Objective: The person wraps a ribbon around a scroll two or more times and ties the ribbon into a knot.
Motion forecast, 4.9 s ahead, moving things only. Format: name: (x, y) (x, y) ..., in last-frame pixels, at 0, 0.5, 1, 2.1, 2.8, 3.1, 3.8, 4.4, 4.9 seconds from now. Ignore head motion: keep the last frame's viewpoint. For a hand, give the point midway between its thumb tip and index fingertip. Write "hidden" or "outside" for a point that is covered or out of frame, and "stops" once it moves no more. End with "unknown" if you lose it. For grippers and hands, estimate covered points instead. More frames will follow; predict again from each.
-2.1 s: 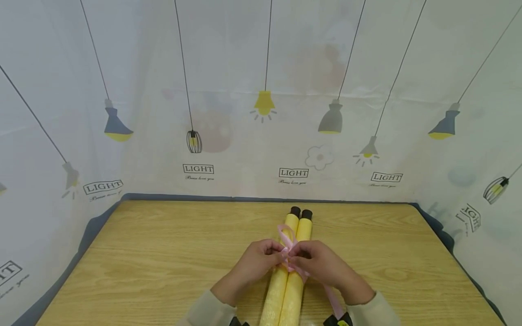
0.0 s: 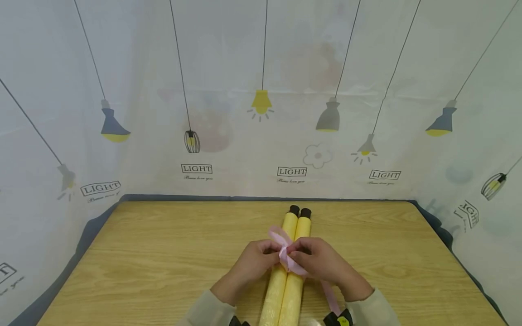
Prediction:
left hand: (285, 248) (285, 248) (286, 248) (272, 244) (263, 242) (260, 243) (254, 243) (253, 242) (258, 236)
right hand: (289, 248) (296, 228) (282, 225) (304, 239) (315, 238) (318, 239) (323, 243) (324, 244) (323, 235)

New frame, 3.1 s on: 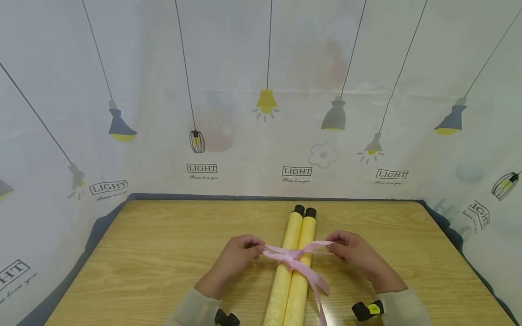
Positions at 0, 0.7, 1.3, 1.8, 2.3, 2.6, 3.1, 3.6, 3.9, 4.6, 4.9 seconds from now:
pink satin ribbon: (291, 256) (294, 257) (294, 258) (293, 259) (303, 264) (303, 270) (301, 267) (303, 268) (304, 271) (296, 264) (293, 264)
left hand: (265, 242) (259, 243) (258, 241) (263, 235) (304, 254) (304, 258) (301, 258) (300, 261) (300, 268) (300, 283) (304, 289)
right hand: (323, 239) (328, 243) (330, 244) (328, 235) (308, 270) (304, 279) (306, 279) (309, 274) (310, 272) stops

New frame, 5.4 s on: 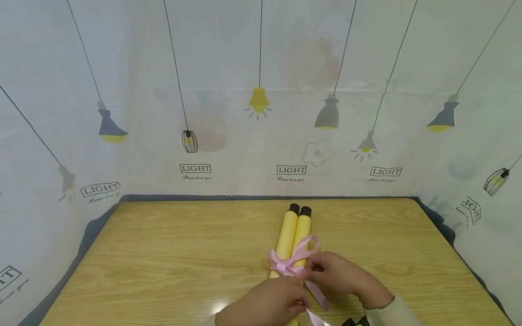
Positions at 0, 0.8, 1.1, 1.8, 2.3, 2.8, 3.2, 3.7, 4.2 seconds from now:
pink satin ribbon: (285, 267) (284, 268) (284, 268) (286, 269) (299, 266) (288, 268) stops
left hand: (305, 301) (313, 322) outside (319, 324) (299, 274) (275, 247) (276, 252) (271, 249) (258, 255)
right hand: (303, 270) (308, 275) (308, 277) (313, 291) (313, 258) (312, 243) (309, 250) (316, 252) (324, 259)

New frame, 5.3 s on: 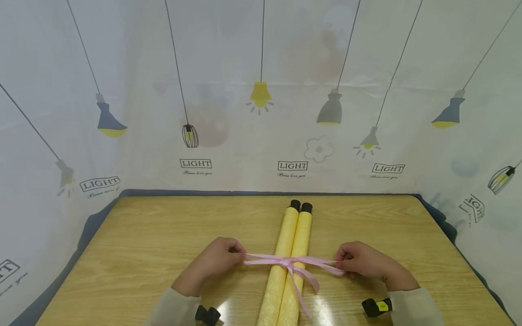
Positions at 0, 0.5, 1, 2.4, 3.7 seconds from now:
right hand: (333, 260) (336, 261) (338, 261) (344, 263) (341, 253)

